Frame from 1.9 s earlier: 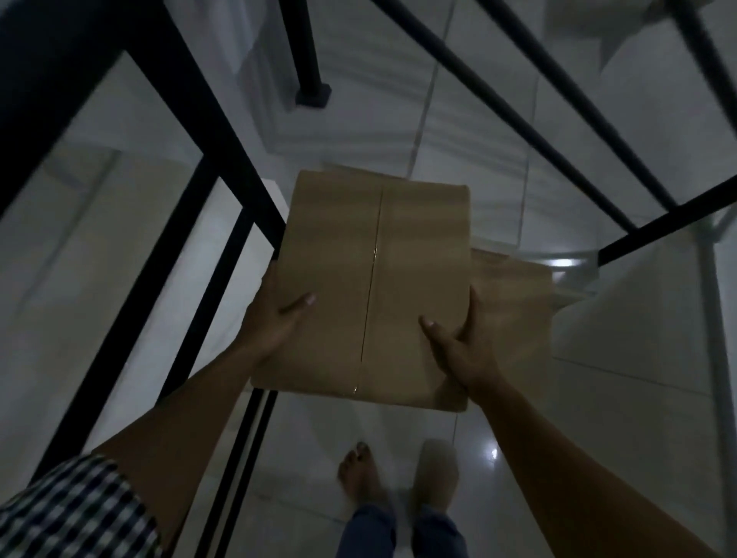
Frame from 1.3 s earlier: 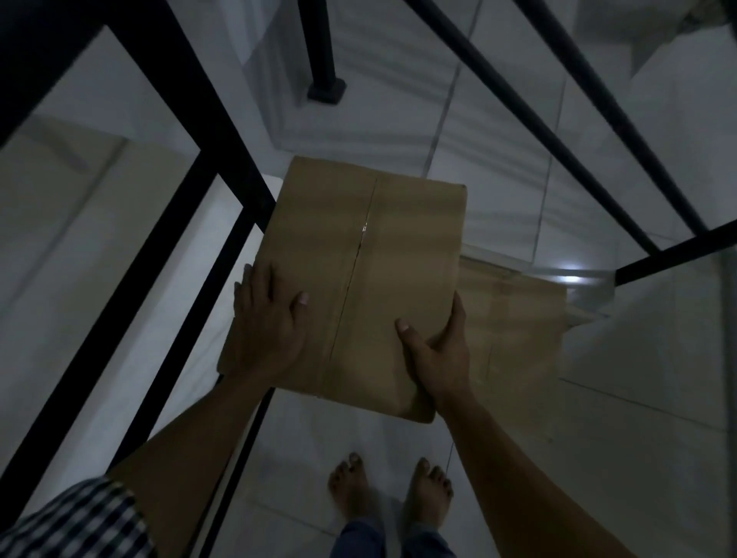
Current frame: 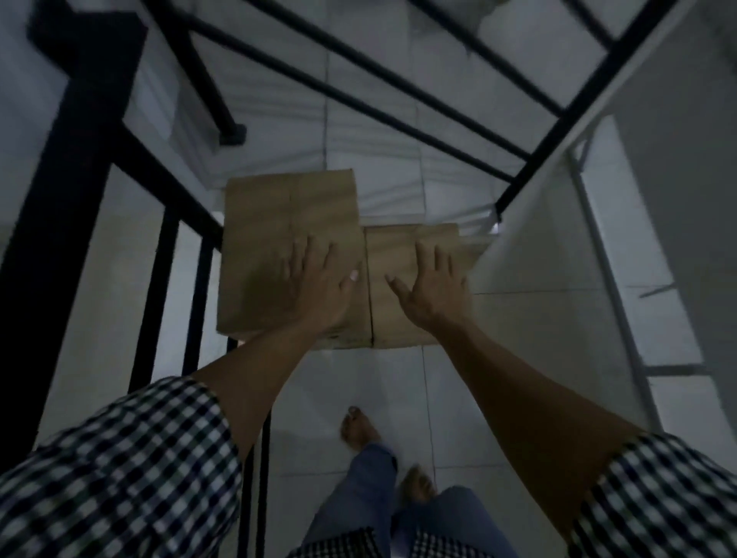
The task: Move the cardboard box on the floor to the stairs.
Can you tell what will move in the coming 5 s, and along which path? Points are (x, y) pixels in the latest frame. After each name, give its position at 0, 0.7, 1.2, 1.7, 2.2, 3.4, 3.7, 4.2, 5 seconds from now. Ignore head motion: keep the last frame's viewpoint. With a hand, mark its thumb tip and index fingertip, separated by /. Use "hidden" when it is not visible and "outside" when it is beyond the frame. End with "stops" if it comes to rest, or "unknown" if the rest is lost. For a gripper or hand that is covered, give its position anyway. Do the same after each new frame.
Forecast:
left hand: (352, 268)/(332, 240) outside outside unknown
right hand: (389, 271)/(424, 238) outside unknown

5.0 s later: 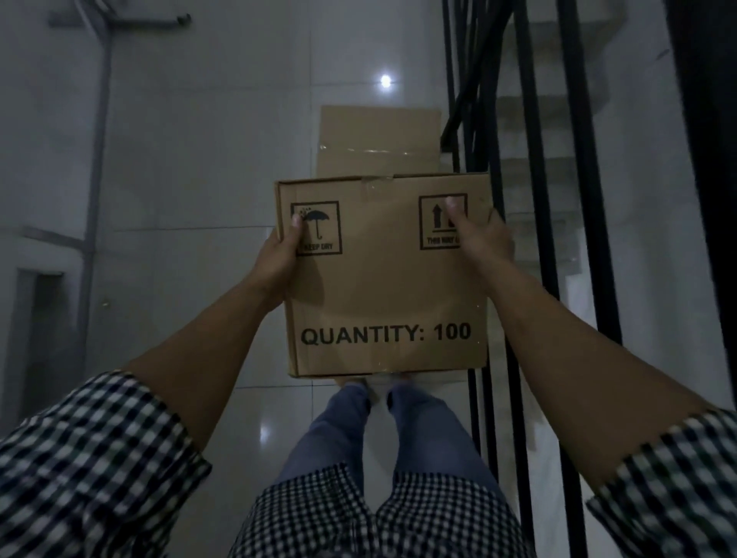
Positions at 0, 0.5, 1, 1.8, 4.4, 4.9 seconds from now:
cardboard box printed QUANTITY: 100: (386, 276) (236, 394) outside outside hidden outside
left hand: (300, 213)/(310, 224) (20, 453)/(85, 414) outside unknown
right hand: (448, 196)/(468, 204) (216, 293)/(266, 265) outside unknown

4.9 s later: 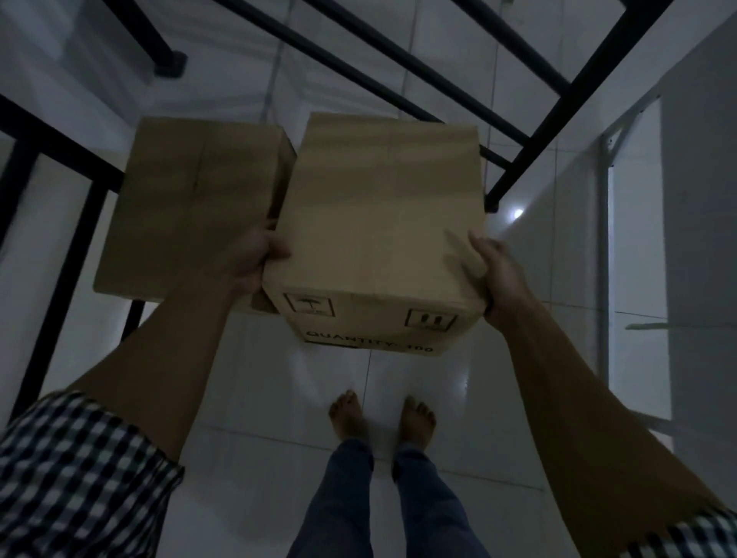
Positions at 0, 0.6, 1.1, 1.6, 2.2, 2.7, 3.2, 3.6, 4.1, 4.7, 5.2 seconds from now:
cardboard box printed QUANTITY: 100: (380, 230) (368, 236) (351, 227) stops
left hand: (289, 255)/(301, 239) (329, 273)/(313, 243) (317, 262)/(298, 235) (373, 273)/(357, 225) outside unknown
right hand: (467, 232)/(469, 240) (409, 277)/(436, 259) (392, 267)/(425, 247) (428, 284)/(485, 259) outside unknown

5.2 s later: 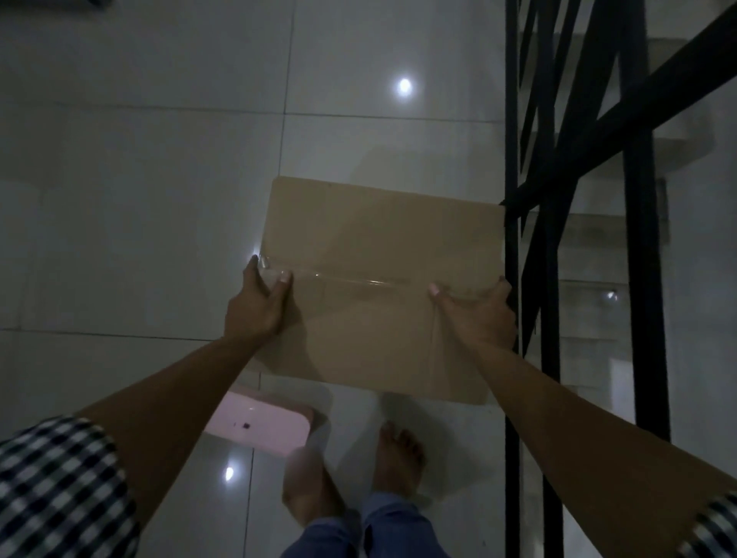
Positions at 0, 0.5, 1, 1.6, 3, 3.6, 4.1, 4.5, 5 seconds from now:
wide cardboard box with clear tape: (380, 288) (329, 295) outside hidden hidden hidden hidden hidden hidden
left hand: (284, 273)/(254, 260) (130, 314)/(105, 300) unknown
right hand: (431, 286)/(498, 273) (403, 281)/(497, 252) unknown

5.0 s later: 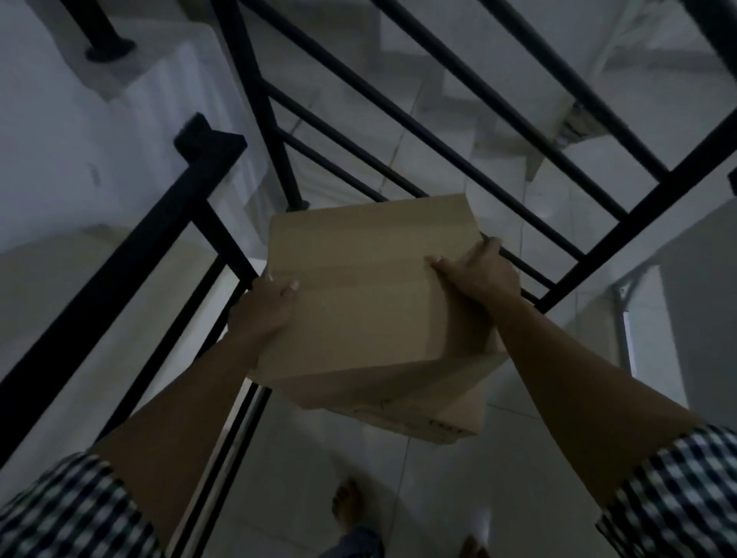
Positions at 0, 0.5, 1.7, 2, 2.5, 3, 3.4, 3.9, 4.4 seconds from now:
wide cardboard box with clear tape: (374, 293) (379, 298) (280, 269) (278, 264) (258, 257) (254, 264) (251, 264) (259, 272) (259, 272)
left hand: (297, 277)/(263, 272) (386, 229)/(368, 193) (238, 245)/(198, 236) (230, 247)/(209, 231) (227, 269)/(208, 246) (204, 291)/(146, 311) (204, 289)/(153, 290) (365, 308)/(353, 270) outside
right hand: (432, 254)/(485, 245) (440, 336)/(520, 370) (328, 230)/(370, 232) (324, 247)/(360, 248) (314, 233)/(354, 236) (331, 242)/(355, 252) (319, 250)/(354, 257) (409, 305)/(464, 287) outside

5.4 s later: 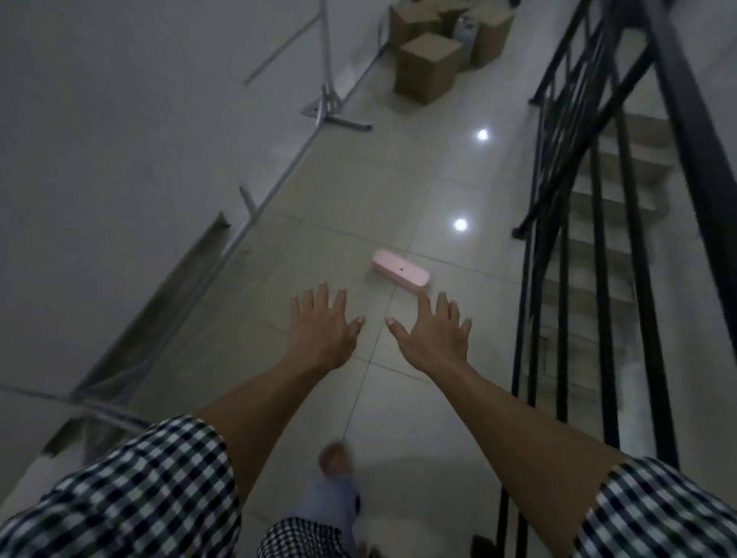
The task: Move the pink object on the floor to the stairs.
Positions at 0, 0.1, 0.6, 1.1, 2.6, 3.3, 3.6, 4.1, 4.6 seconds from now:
pink oblong case: (401, 270) (401, 270) (401, 270) (401, 270) (262, 272) outside outside hidden hidden
left hand: (361, 313)/(341, 286) (379, 287)/(361, 264) (393, 233)/(377, 225) (387, 267)/(373, 261) (271, 295)/(239, 313) outside outside unknown
right hand: (390, 316)/(426, 288) (404, 289)/(438, 268) (414, 238)/(436, 226) (403, 273)/(414, 254) (307, 295)/(286, 259) outside outside outside outside

